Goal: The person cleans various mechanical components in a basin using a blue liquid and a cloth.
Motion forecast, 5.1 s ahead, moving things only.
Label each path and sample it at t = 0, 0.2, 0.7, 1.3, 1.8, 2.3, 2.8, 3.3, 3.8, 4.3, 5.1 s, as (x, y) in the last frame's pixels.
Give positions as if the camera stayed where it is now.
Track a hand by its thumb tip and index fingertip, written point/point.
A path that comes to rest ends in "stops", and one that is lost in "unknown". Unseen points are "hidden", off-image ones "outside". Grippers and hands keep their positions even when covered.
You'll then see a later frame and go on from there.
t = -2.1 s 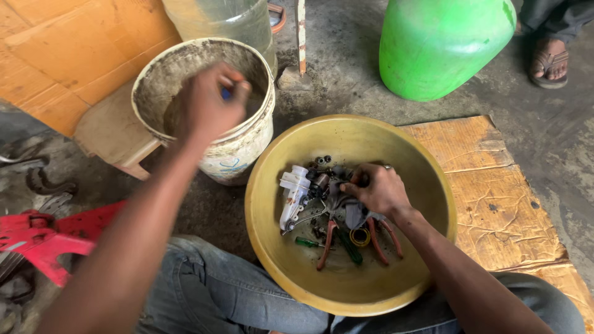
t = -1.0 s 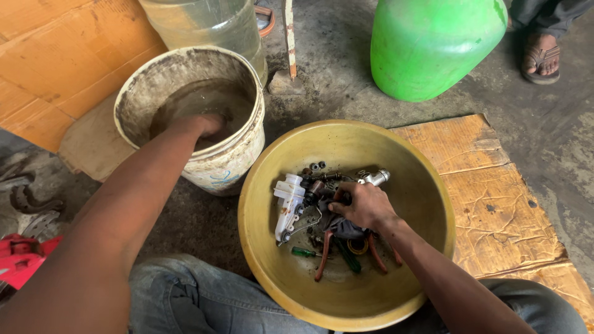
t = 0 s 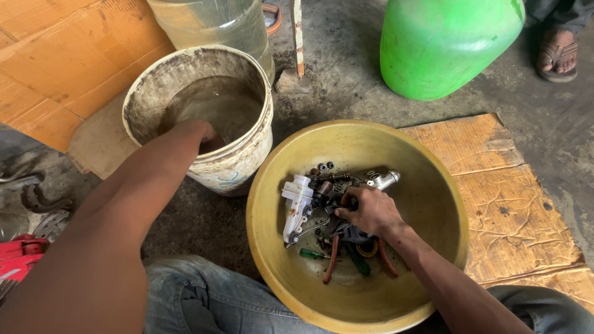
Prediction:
blue ribbed plastic cup: hidden hidden hidden hidden (229, 114) (250, 111) (330, 194) (298, 180) (299, 181) (300, 190) (262, 107)
dark grey cloth: (355, 229) (350, 230) (346, 233) (347, 237) (349, 235) (348, 219) (344, 224) (333, 225) (335, 222) (340, 227) (344, 196)
left hand: (209, 146)/(215, 134) (213, 147)/(219, 136) (220, 153)/(229, 145) (212, 149)/(224, 142) (221, 132)/(241, 106) (250, 135)/(262, 103) (322, 212)/(332, 177) (310, 204)/(321, 173) (315, 201)/(323, 174) (311, 210)/(326, 182) (248, 136)/(277, 82)
right hand: (338, 212)/(345, 202) (338, 213)/(344, 200) (334, 214)/(342, 200) (333, 217)/(343, 201) (338, 219)/(345, 209) (355, 199)/(341, 192) (350, 196)/(342, 206) (337, 199)/(330, 214) (333, 206)/(328, 207) (337, 199)/(347, 191) (339, 209)/(346, 186)

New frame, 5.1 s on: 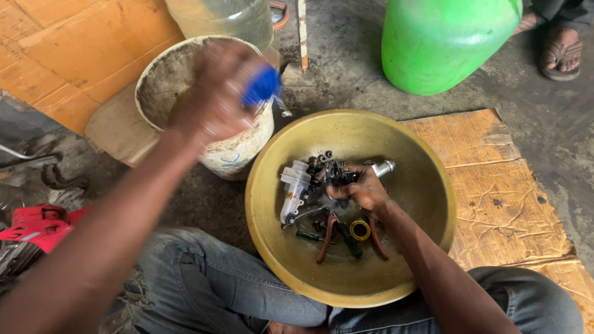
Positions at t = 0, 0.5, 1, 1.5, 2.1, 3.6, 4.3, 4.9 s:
blue ribbed plastic cup: (261, 87) (211, 117) (221, 83) (319, 168) (321, 176) (310, 223) stops
dark grey cloth: (340, 181) (342, 208) (334, 191) (339, 197) (337, 196) (349, 197) (346, 208) (312, 200)
white plastic fluid reservoir: (294, 190) (294, 190) (294, 190) (294, 190) (294, 190) (290, 179) (300, 169) (299, 164)
left hand: (248, 115)/(273, 64) (205, 130)/(222, 119) (231, 107)/(234, 84) (311, 187)/(324, 147) (308, 196)/(326, 159) (308, 184)/(285, 178) (305, 190)/(312, 178) (314, 168)/(320, 176)
right hand: (334, 192)/(342, 173) (329, 187)/(342, 181) (326, 190)/(340, 166) (341, 186)/(333, 166) (326, 203)/(326, 187) (355, 208)/(344, 184) (349, 214)/(341, 205) (309, 211)/(306, 188)

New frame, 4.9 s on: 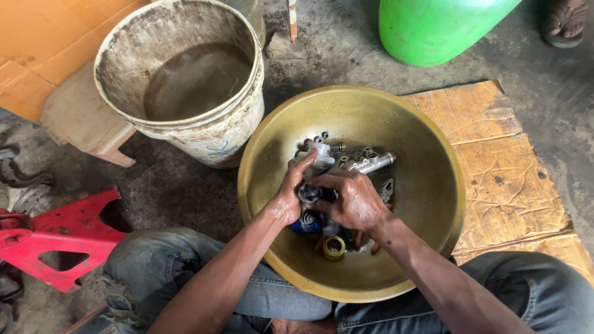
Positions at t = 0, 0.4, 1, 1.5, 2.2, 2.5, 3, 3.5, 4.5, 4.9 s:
dark grey cloth: (316, 194) (321, 181) (322, 183) (368, 192) (362, 200) (362, 180) (331, 169) (326, 175) (334, 175) (333, 178)
white plastic fluid reservoir: (314, 164) (309, 168) (310, 174) (290, 164) (284, 181) stops
left hand: (316, 156)/(321, 164) (311, 151)/(321, 161) (311, 151)/(326, 166) (307, 165)/(289, 162) (320, 171)/(318, 167) (314, 186)/(313, 173) (313, 181)/(312, 156) (316, 161)/(320, 161) (306, 154)/(313, 164) (315, 158)/(325, 171)
right hand: (314, 206)/(309, 180) (328, 179)/(320, 156) (336, 189)/(312, 177) (373, 189)/(367, 175) (366, 207)/(354, 184) (369, 181)/(362, 160) (334, 202)/(333, 152) (322, 178)/(329, 156) (348, 147)/(324, 164) (324, 182)/(329, 168)

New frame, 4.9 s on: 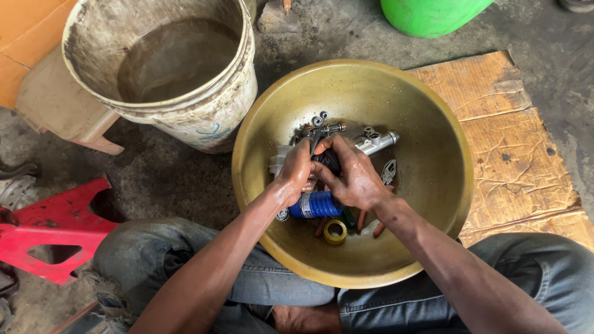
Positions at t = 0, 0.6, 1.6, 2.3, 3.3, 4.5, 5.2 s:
dark grey cloth: (327, 164) (329, 187) (343, 165) (330, 160) (331, 174) (336, 171) (328, 178)
black reservoir cap with translucent float tube: hidden (323, 162) (318, 151) (305, 164) (310, 172) (304, 165) (311, 162)
left hand: (308, 142)/(319, 156) (318, 144)/(312, 134) (316, 134)/(310, 134) (301, 137)/(311, 143) (311, 140)/(317, 155) (300, 136)/(312, 144) (308, 139)/(317, 147)
right hand: (317, 169)/(322, 154) (327, 153)/(319, 147) (332, 144)/(344, 135) (326, 172)/(317, 151) (337, 166)/(316, 161) (324, 175)/(315, 164) (341, 181)/(316, 176)

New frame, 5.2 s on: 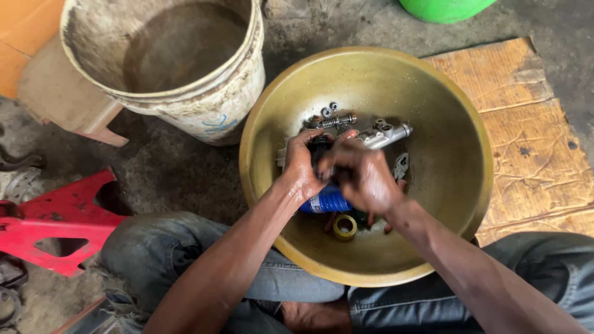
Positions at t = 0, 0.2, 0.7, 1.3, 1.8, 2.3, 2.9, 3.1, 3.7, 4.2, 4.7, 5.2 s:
dark grey cloth: (338, 171) (337, 154) (336, 185) (361, 187) (336, 160) (371, 167) (373, 160) (354, 149) (346, 154) (353, 153) (349, 154) (352, 169)
black reservoir cap with translucent float tube: (320, 155) (325, 165) (313, 155) (310, 151) (319, 154) (318, 158) (324, 155) (331, 163) stops
left hand: (317, 131)/(326, 139) (321, 134)/(330, 140) (312, 126)/(321, 132) (302, 120)/(320, 136) (315, 140)/(320, 144) (311, 127)/(325, 142) (326, 136)/(331, 145) (334, 143)/(342, 149) (325, 131)/(338, 145) (326, 128)/(342, 136) (326, 127)/(339, 143) (321, 122)/(339, 146)
right hand: (351, 174)/(325, 169) (354, 159)/(332, 146) (333, 189)/(321, 185) (370, 187)/(358, 177) (322, 164)/(333, 149) (357, 146)/(354, 138) (370, 156)/(362, 148) (338, 157)/(337, 143) (339, 145)/(333, 134) (333, 143)/(337, 128) (331, 152)/(329, 135) (336, 150)/(329, 137)

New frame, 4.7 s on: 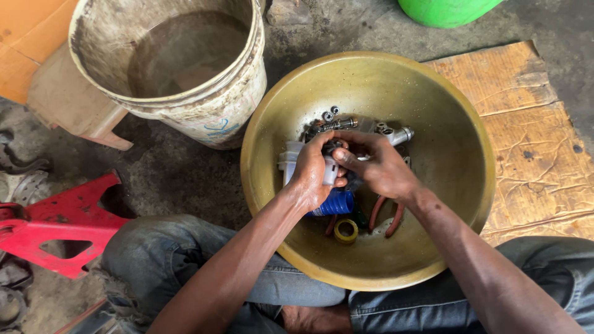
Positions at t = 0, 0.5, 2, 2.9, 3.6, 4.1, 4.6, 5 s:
dark grey cloth: (353, 158) (355, 173) (363, 171) (363, 194) (353, 179) (357, 181) (353, 188) (361, 185)
black reservoir cap with translucent float tube: (330, 162) (334, 164) (334, 159) (319, 156) (328, 171) (323, 158) stops
left hand: (329, 130)/(342, 146) (324, 125)/(342, 149) (338, 135)/(344, 160) (314, 134)/(337, 145) (325, 147)/(334, 160) (326, 132)/(335, 145) (329, 137)/(336, 142) (330, 132)/(340, 146)
right hand: (334, 155)/(332, 138) (340, 153)/(332, 140) (350, 158)/(341, 136) (374, 184)/(372, 176) (335, 161)/(333, 151) (370, 185)/(369, 172) (368, 195)/(346, 179) (372, 183)/(357, 167)

